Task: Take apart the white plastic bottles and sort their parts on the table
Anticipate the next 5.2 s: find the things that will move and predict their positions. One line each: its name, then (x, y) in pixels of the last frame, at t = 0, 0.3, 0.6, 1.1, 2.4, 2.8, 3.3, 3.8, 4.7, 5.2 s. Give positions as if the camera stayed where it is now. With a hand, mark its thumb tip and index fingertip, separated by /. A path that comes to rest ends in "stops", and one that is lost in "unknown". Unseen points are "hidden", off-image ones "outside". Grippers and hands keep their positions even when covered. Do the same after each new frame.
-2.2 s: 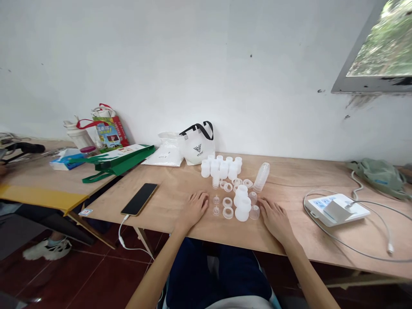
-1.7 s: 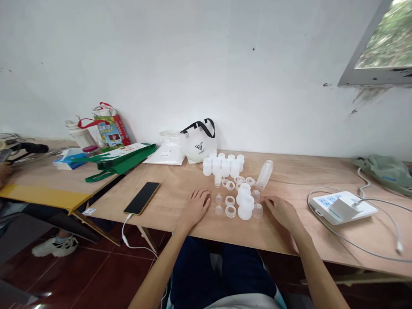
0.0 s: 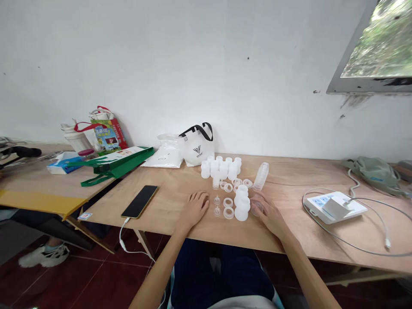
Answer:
white screw ring: (229, 213) (229, 213) (229, 213) (228, 211) (229, 204) stops
clear silicone nipple: (217, 211) (217, 211) (217, 211) hidden (216, 202) stops
left hand: (207, 201)/(209, 198) (207, 201)/(209, 198) (208, 198)/(209, 201) (230, 220)/(230, 225) (216, 206)/(215, 207) (208, 201)/(209, 197) (208, 201)/(209, 197) (208, 201)/(209, 197) (218, 205)/(220, 202) (216, 205)/(222, 195)
right hand: (254, 205)/(249, 202) (266, 200)/(260, 193) (242, 213)/(244, 194) (242, 208)/(241, 193) (266, 205)/(260, 197) (263, 205)/(258, 197) (262, 205)/(257, 199) (263, 206)/(258, 199) (260, 209)/(256, 212) (233, 217)/(230, 205)

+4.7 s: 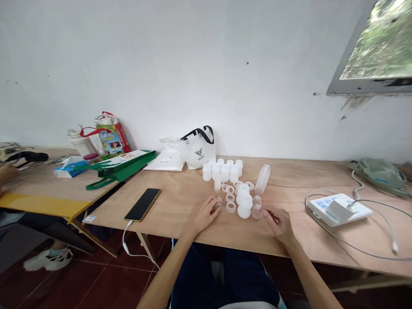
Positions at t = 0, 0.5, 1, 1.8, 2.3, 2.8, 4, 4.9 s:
clear silicone nipple: (218, 206) (220, 206) (222, 204) (218, 204) (220, 208) (223, 208) (226, 211) (226, 211)
left hand: (220, 208)/(222, 205) (218, 208)/(224, 198) (221, 208)/(226, 203) (215, 202)/(216, 203) (221, 205)/(221, 200) (225, 207)/(223, 211) stops
right hand: (262, 212)/(258, 215) (235, 220)/(232, 208) (236, 217)/(232, 208) (230, 205)/(231, 207) (227, 208)/(226, 210) (227, 209)/(227, 203) (227, 209)/(228, 211) (228, 207)/(227, 209)

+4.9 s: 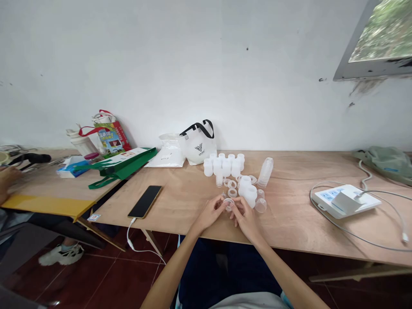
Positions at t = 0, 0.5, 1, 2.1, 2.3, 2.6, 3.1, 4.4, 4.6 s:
white plastic bottle: (249, 197) (249, 197) (249, 197) (249, 197) (249, 197) (249, 197) (250, 196) (240, 202) (238, 202)
white screw ring: (229, 204) (225, 204) (224, 205) (224, 202) (224, 201) (223, 198) stops
clear silicone nipple: (229, 206) (225, 205) (224, 206) (224, 202) (224, 202) (223, 199) (222, 196) (220, 194) (217, 194)
left hand: (229, 202)/(226, 209) (227, 203)/(221, 208) (226, 205)/(218, 207) (226, 198)/(221, 207) (226, 198)/(221, 205) (224, 196)/(224, 202) (224, 196)/(221, 193) stops
right hand: (230, 202)/(230, 203) (228, 205)/(224, 201) (227, 209)/(223, 203) (229, 205)/(228, 202) (228, 206)/(227, 202) (229, 207)/(228, 200) (237, 203)/(234, 197) (241, 204)/(237, 193) (239, 204)/(235, 193)

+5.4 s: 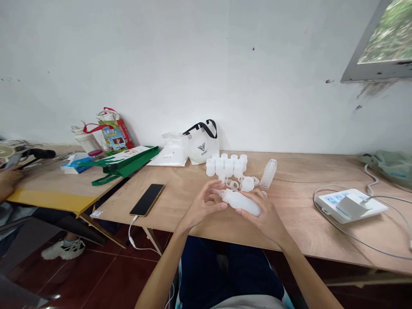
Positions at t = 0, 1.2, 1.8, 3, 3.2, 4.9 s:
white plastic bottle: (243, 203) (239, 205) (269, 203) (245, 206) (243, 204) (195, 183)
white screw ring: (227, 197) (224, 198) (256, 196) (230, 198) (229, 198) (194, 175)
clear silicone nipple: (221, 194) (218, 196) hidden (224, 196) (223, 196) (193, 172)
clear dome cap: (263, 207) (263, 207) (263, 207) (222, 196) (221, 196) (193, 173)
left hand: (228, 204)/(223, 185) (228, 203)/(223, 187) (235, 209)/(234, 199) (228, 198)/(227, 192) (228, 200)/(226, 192) (199, 190)/(191, 178)
right hand: (238, 208)/(238, 194) (235, 211)/(234, 196) (267, 207)/(263, 196) (243, 208)/(238, 195) (246, 207)/(238, 197) (236, 210)/(232, 207)

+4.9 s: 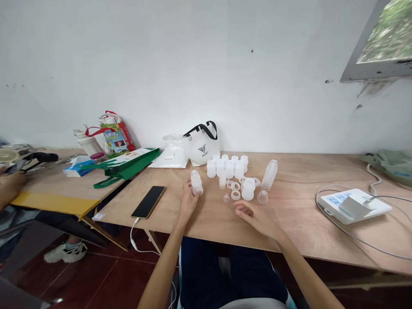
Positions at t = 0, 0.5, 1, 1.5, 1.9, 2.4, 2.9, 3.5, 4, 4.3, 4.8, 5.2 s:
white screw ring: (236, 195) (236, 195) (236, 195) (236, 195) (236, 195) (236, 195) (236, 195) (236, 195) (235, 197) (235, 198) stops
clear silicone nipple: (226, 197) (226, 197) (226, 197) (226, 197) (226, 197) (226, 197) (226, 197) (226, 197) (226, 199) (226, 198) (224, 199) (229, 206)
left hand: (200, 191)/(193, 179) (199, 191)/(199, 193) (202, 195)/(201, 193) (221, 202)/(219, 204) (221, 202)/(219, 204) (220, 202)/(219, 204) (221, 202)/(219, 204) (221, 202)/(220, 202) (227, 207)/(231, 202) (227, 208)/(232, 201) (222, 199)/(225, 196) (228, 204)/(232, 205)
right hand: (238, 211)/(234, 208) (236, 209)/(232, 210) (239, 209)/(234, 211) (240, 209)/(237, 209) (240, 210)/(237, 209) (239, 210)/(237, 209) (240, 210)/(237, 209) (239, 211)/(235, 206) (238, 212)/(233, 207) (239, 210)/(233, 198) (239, 207)/(237, 208) (239, 201)/(238, 203)

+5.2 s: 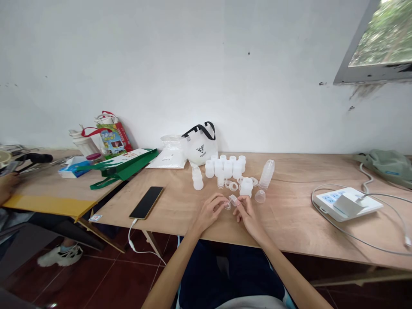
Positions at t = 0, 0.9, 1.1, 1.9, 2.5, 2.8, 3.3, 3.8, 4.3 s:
right hand: (237, 201)/(236, 203) (231, 206)/(228, 203) (231, 207)/(228, 204) (234, 204)/(231, 203) (236, 202)/(235, 203) (234, 203)/(237, 208) (232, 205)/(239, 215) stops

